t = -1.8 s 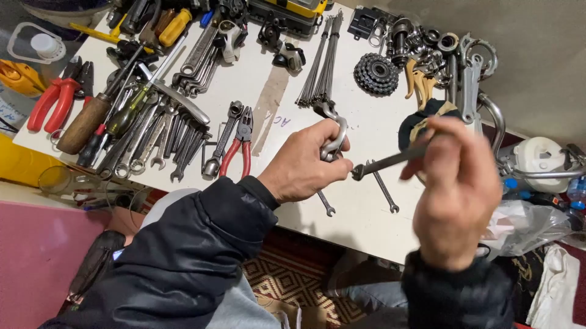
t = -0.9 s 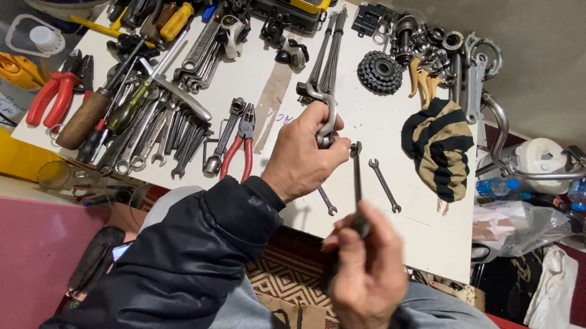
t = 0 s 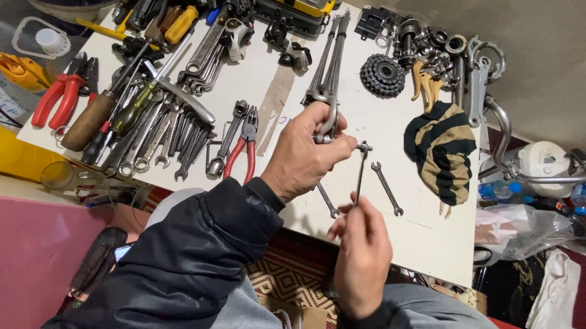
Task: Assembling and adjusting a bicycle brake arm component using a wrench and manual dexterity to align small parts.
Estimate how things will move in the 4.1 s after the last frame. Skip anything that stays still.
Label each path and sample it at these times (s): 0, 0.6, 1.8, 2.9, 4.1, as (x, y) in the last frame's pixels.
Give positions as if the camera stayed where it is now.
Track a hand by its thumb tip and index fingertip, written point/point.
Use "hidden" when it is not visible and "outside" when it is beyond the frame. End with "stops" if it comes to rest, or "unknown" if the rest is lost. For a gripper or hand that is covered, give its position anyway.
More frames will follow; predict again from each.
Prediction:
silver bicycle brake caliper: (326, 123) (348, 143) (346, 141) (328, 122) (331, 126)
dark open-end wrench: (360, 183) (402, 151) (400, 163) (365, 190) (357, 183)
left hand: (350, 139)/(340, 135) (356, 171)/(347, 160) (352, 167)/(342, 157) (350, 138)/(341, 131) (352, 142)/(344, 136)
right hand: (356, 211)/(351, 196) (448, 99)/(428, 110) (452, 146)/(438, 130) (356, 238)/(369, 214) (368, 188)/(346, 190)

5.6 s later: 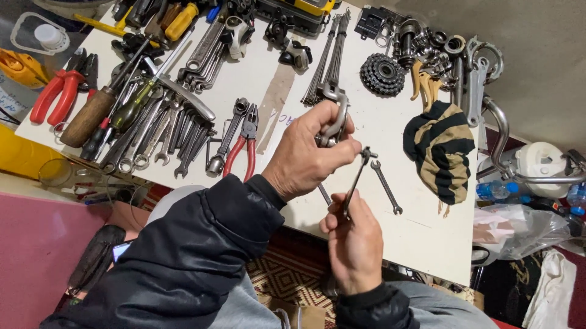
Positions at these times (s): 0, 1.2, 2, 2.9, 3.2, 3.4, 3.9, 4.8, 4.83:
silver bicycle brake caliper: (332, 126) (302, 135) (340, 151) (319, 167) (322, 166) (321, 165) (321, 166) (326, 158) (327, 158)
dark open-end wrench: (354, 185) (325, 182) (340, 207) stops
left hand: (354, 143)/(345, 139) (309, 103)/(312, 108) (354, 149)/(358, 144) (328, 137)/(335, 154) (327, 138)/(337, 150) (328, 142)/(339, 155) (326, 144)/(338, 154) (318, 134)/(321, 143) (320, 134)/(323, 143)
right hand: (357, 191)/(335, 197) (332, 197)/(338, 197) (369, 155)/(362, 152) (306, 202)/(320, 141) (303, 204)/(329, 149) (316, 193)/(336, 151) (313, 201)/(328, 147) (323, 183)/(327, 160) (325, 182)/(327, 163)

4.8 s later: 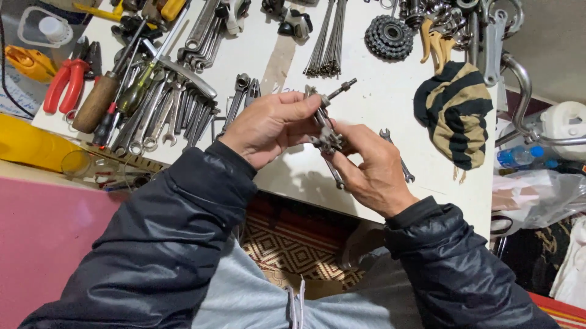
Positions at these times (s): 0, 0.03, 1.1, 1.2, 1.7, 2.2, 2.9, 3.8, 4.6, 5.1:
silver bicycle brake caliper: (325, 123) (326, 123) (355, 109) (373, 116) (419, 136) (326, 119) (321, 128) (336, 139) (336, 144) (337, 154)
dark open-end wrench: (345, 176) (345, 176) (345, 176) (345, 176) (345, 176) (345, 176) (343, 160) (403, 120) (401, 127) (399, 137)
black and tan striped cloth: (454, 112) (454, 112) (472, 98) (461, 98) (496, 92) (464, 118) (469, 101) stops
left hand: (314, 98)/(319, 108) (316, 97)/(321, 108) (362, 132)/(358, 121) (374, 141)/(373, 130) (409, 172)/(404, 155) (331, 78)/(345, 88) (338, 112)/(347, 116) (348, 150)/(354, 115) (360, 136)/(358, 133) (359, 150)/(363, 144)
right hand: (324, 150)/(326, 125) (326, 149)/(326, 128) (496, 92)/(504, 86) (472, 102)/(477, 86) (468, 65)/(464, 66) (471, 113)/(485, 94) (344, 172)/(348, 156) (387, 124)/(384, 116) (383, 133)/(380, 125) (382, 146)/(377, 136)

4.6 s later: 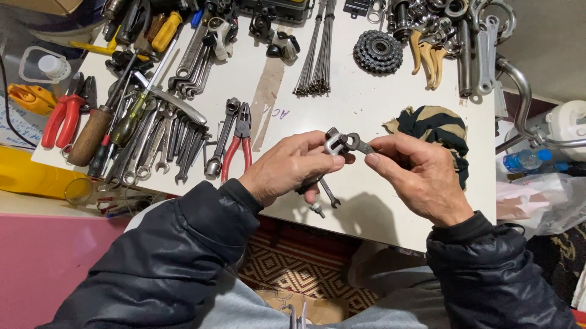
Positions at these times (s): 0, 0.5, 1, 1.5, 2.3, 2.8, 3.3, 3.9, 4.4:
silver bicycle brake caliper: (320, 169) (323, 178) (330, 174) (344, 163) (340, 163) (335, 171) (333, 180) (330, 185) (330, 185)
dark open-end wrench: (380, 154) (379, 164) (386, 162) (373, 152) (392, 144) (387, 155) (387, 162) (384, 166) (371, 166)
left hand: (343, 161)/(343, 156) (343, 176)/(350, 167) (349, 147)/(358, 152) (354, 132)/(363, 141) (349, 120)/(353, 156) (351, 133)/(339, 168) (358, 149)/(336, 177) (349, 153)/(332, 178) (348, 148)/(337, 173)
right hand: (369, 155)/(366, 146) (369, 168)/(364, 157) (368, 161)/(361, 154) (365, 154)/(366, 125) (383, 158)/(377, 133) (381, 170)/(375, 148) (379, 182)/(372, 157) (373, 180)/(371, 162) (371, 175)/(368, 161)

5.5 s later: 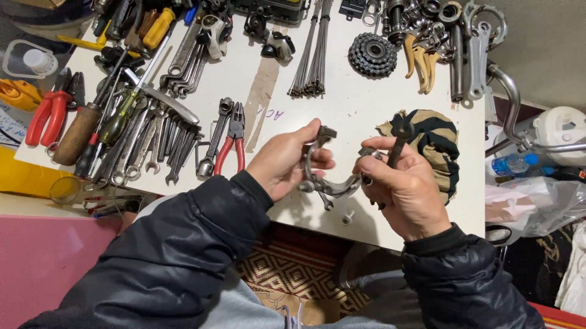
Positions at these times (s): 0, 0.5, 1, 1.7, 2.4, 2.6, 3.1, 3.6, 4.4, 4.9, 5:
silver bicycle brake caliper: (331, 183) (355, 185) (345, 175) (335, 172) (337, 170) (336, 173) (339, 176) (340, 171) stops
dark open-end wrench: (396, 153) (392, 152) (385, 144) (390, 155) (373, 169) (375, 168) (378, 174) (379, 172) (377, 173) (375, 166) (375, 166)
left hand: (317, 121)/(324, 138) (382, 201)/(379, 156) (362, 173)/(358, 153) (357, 166)/(364, 153) (363, 171)/(354, 157) (352, 157)/(353, 166) (347, 157)/(356, 171) (344, 151)/(348, 168) (347, 157)/(343, 174) (347, 157)/(346, 166) (347, 158)/(345, 165)
right hand: (362, 161)/(366, 145) (353, 154)/(364, 148) (392, 142)/(378, 134) (391, 160)/(381, 140) (366, 172)/(370, 153) (365, 171)/(369, 147) (369, 177)/(365, 155) (365, 175)/(364, 150) (379, 180)/(369, 159) (383, 166)/(369, 150) (384, 165)/(368, 152)

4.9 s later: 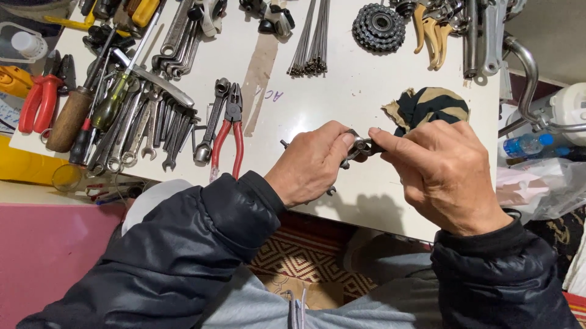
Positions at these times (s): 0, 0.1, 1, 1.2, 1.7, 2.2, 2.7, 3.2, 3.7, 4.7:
silver bicycle brake caliper: (346, 155) (346, 156) (344, 155) (344, 153) (336, 157) (359, 167) (359, 158) (351, 157) (350, 160) (347, 160)
dark open-end wrench: (380, 147) (380, 148) (385, 158) (385, 153) (389, 142) (421, 140) (406, 125) (392, 145) stops
left hand: (350, 138)/(349, 148) (349, 139)/(348, 146) (349, 136)/(349, 150) (347, 132)/(351, 147) (342, 140)/(363, 135) (377, 173)/(376, 122) (368, 164)/(363, 117) (356, 163)/(348, 115) (352, 163)/(356, 124) (355, 146)/(360, 125)
right hand: (389, 147)/(373, 130) (389, 146)/(372, 132) (371, 161)/(368, 136) (369, 158)/(374, 134) (362, 154)/(363, 123) (381, 144)/(384, 122) (387, 132)/(390, 103) (377, 138)/(377, 114) (374, 142)/(374, 119) (375, 139)/(378, 112)

